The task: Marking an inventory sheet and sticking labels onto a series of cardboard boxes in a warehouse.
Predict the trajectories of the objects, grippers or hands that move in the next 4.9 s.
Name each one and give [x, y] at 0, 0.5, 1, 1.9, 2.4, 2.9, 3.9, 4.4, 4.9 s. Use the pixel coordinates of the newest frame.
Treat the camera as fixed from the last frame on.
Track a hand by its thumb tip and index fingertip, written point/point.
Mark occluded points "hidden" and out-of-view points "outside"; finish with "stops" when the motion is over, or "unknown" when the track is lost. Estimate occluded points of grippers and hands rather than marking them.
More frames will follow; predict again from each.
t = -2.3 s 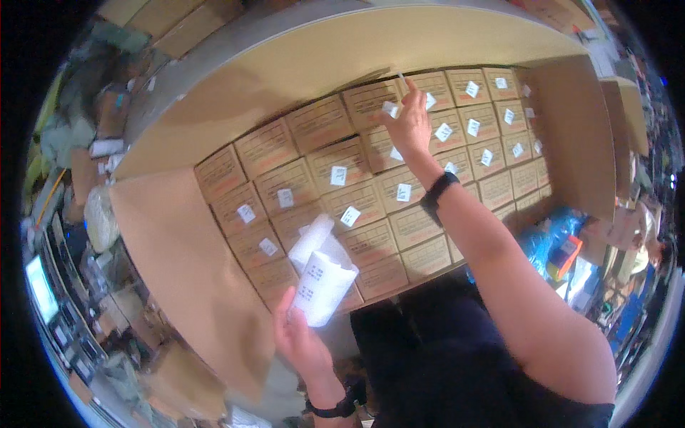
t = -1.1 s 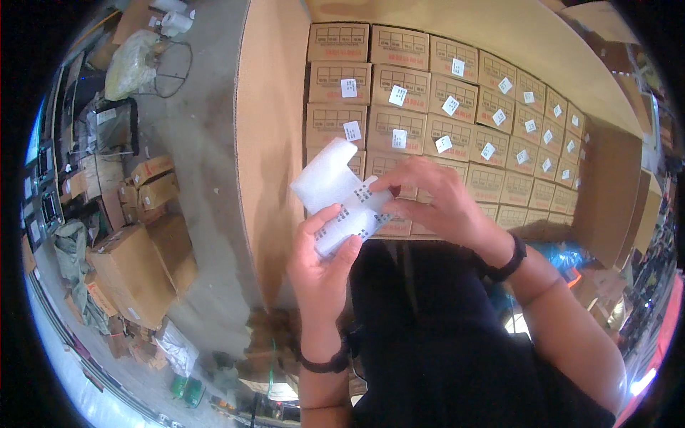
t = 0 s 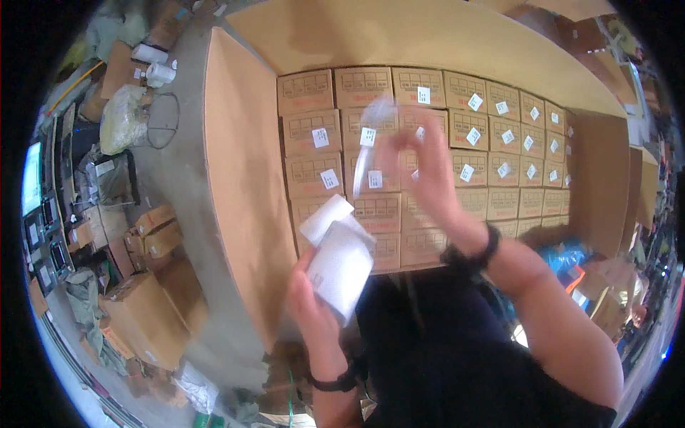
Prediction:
roll of white printed labels: [339, 262] [347, 299] [331, 279] [489, 264] [477, 281] [443, 289] [440, 280] [460, 308] [565, 373]
small white sticker: [361, 171] [369, 92] stops
small white sticker: [379, 109] [314, 99] [320, 97] stops
left hand: [313, 273]/[310, 255] [344, 325]/[331, 306] [327, 294]/[299, 265] [481, 268]/[461, 231] [470, 288]/[449, 246] [433, 302]/[421, 266] [423, 296]/[412, 267] [444, 323]/[438, 295] [550, 400]/[564, 361]
right hand: [380, 161]/[386, 131] [318, 91]/[324, 83] [360, 282]/[367, 259] [510, 276]/[519, 234] [494, 277]/[503, 235] [464, 287]/[467, 254] [470, 280]/[474, 259] [569, 352]/[571, 345] [598, 360]/[603, 353]

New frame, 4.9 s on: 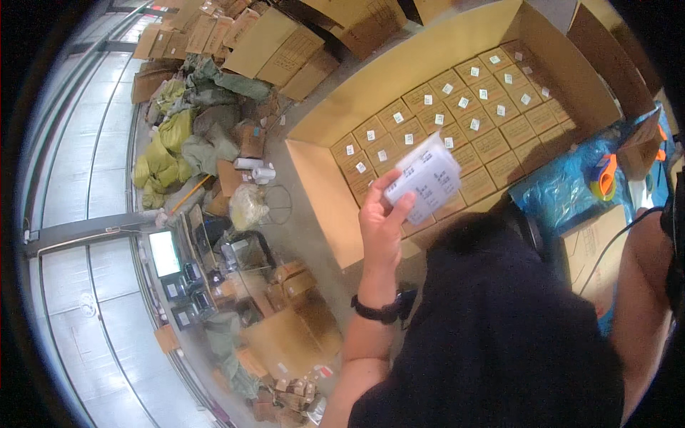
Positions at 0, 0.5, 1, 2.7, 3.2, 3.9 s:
roll of white printed labels: [425, 180] [426, 177] [415, 191] [364, 207] [363, 201] [346, 183]
curled length of label paper: hidden hidden hidden [355, 177] [372, 115] [342, 34]
left hand: [415, 195]/[402, 171] [419, 201]/[393, 170] [395, 209]/[370, 175] [337, 231]/[320, 199] [340, 223]/[324, 180] [322, 226]/[299, 180]
right hand: [629, 205]/[630, 194] [452, 170]/[464, 155] [442, 168]/[461, 170] [411, 203]/[402, 193] [393, 186]/[415, 162] outside

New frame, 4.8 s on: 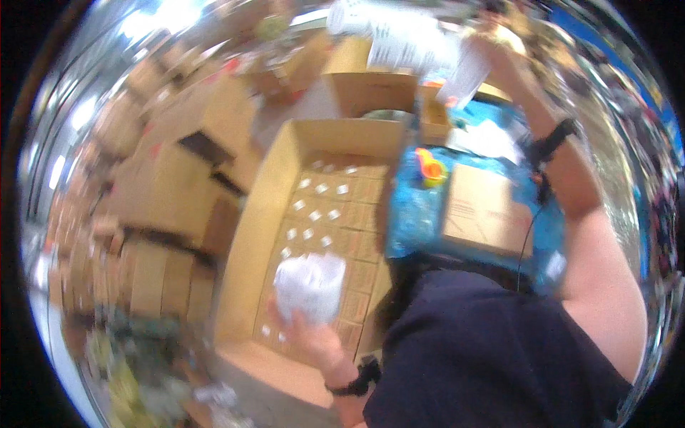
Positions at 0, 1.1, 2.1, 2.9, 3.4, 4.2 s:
roll of white printed labels: [310, 287] [347, 241] [311, 364] [301, 336] [302, 330] [325, 301]
curled length of label paper: [407, 45] [506, 142] stops
left hand: [298, 307]/[273, 289] [365, 258]/[329, 255] [339, 379]/[318, 376] [318, 358]/[302, 358] [308, 347]/[295, 340] [327, 312]/[314, 307]
right hand: [480, 34]/[473, 35] [381, 206]/[365, 197] [312, 335]/[301, 336] [301, 320]/[293, 301] [316, 310]/[306, 290] [334, 286]/[323, 282]

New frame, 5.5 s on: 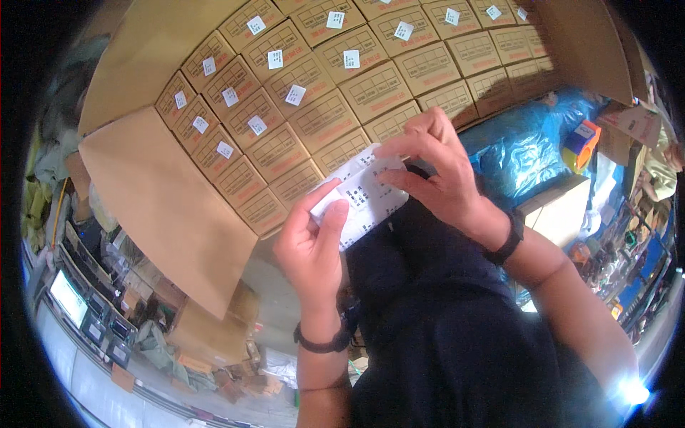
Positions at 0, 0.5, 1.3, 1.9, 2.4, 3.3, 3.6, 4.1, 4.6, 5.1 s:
roll of white printed labels: [359, 198] [336, 211] [339, 222] [364, 204] [328, 204] [388, 131] [376, 146] [336, 173] [296, 214] [271, 249]
small white sticker: hidden [323, 152] [312, 165] [337, 178] [394, 45] [428, 74] stops
small white sticker: hidden hidden hidden hidden hidden hidden hidden hidden [269, 210] [236, 230]
left hand: [341, 201]/[331, 185] [331, 210]/[316, 190] [338, 221]/[327, 195] [354, 211]/[341, 185] [317, 219]/[300, 197] [382, 170]/[349, 133] [375, 183]/[342, 145] [335, 199]/[317, 172] [296, 227]/[283, 203] [283, 252]/[273, 233]
right hand: [385, 174]/[383, 154] [358, 201]/[327, 163] [345, 211]/[318, 180] [366, 212]/[337, 190] [404, 82]/[410, 47] [427, 130]/[420, 87] [415, 141]/[405, 110] [382, 163]/[377, 146] [317, 215]/[281, 215] [283, 256]/[235, 250]

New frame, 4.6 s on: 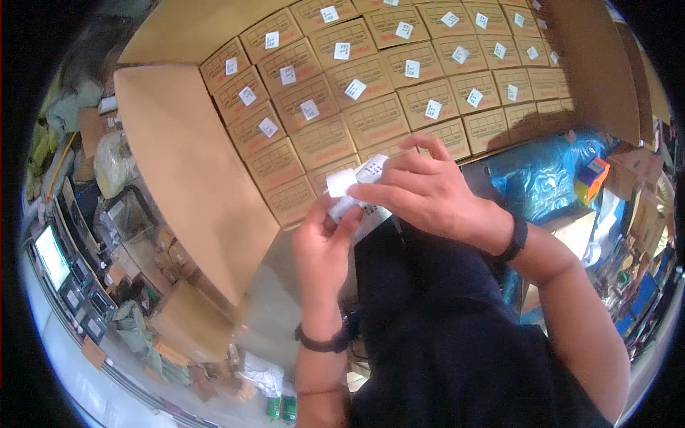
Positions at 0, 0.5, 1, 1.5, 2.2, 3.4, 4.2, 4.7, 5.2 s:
roll of white printed labels: [362, 195] [316, 232] [322, 244] [325, 257] [363, 178] [536, 92] [489, 107] [539, 113] [647, 273]
small white sticker: [341, 182] [287, 203] [290, 233] [297, 106] [338, 142] stops
small white sticker: hidden hidden hidden hidden hidden [551, 106] [542, 80] stops
left hand: [356, 209]/[341, 186] [324, 239]/[315, 219] [321, 247]/[321, 232] [312, 272]/[309, 253] [365, 223]/[344, 190] [525, 94]/[514, 83] [490, 105]/[475, 87] [540, 131]/[518, 88] [471, 211]/[461, 178]
right hand: [386, 197]/[360, 187] [329, 240]/[288, 221] [330, 241]/[291, 234] [312, 146]/[305, 117] [400, 177]/[399, 152] [561, 114]/[568, 92] [550, 81]/[561, 81] [560, 160]/[563, 142] [638, 280]/[641, 283]

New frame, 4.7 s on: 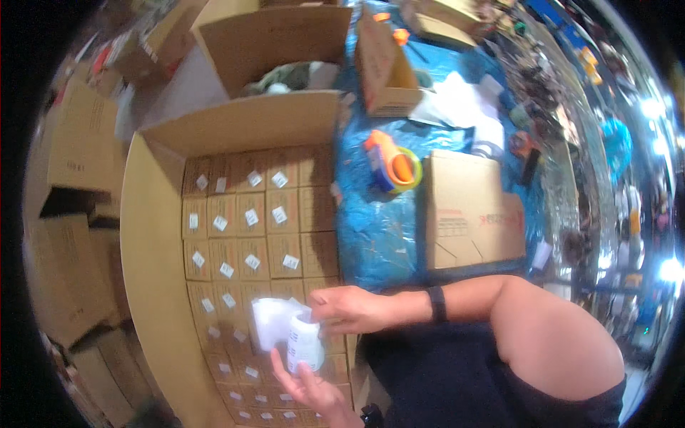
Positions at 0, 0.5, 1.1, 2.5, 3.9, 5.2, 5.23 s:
roll of white printed labels: [292, 332] [526, 65] [472, 83] hidden hidden hidden hidden
long flat strip of labels: [488, 139] [488, 139] [497, 135] [312, 412] [327, 397] [360, 412] [359, 411]
left hand: [300, 364]/[275, 349] [368, 365]/[347, 354] [424, 288]/[411, 279] outside/[269, 427] [336, 411]/[313, 408] [367, 411]/[357, 408] [367, 411]/[356, 408]
right hand: [327, 337]/[315, 321] [532, 84]/[537, 78] [500, 135]/[501, 130] [389, 359]/[391, 353] [353, 388]/[325, 381] [375, 398]/[360, 403] [371, 399]/[353, 404]

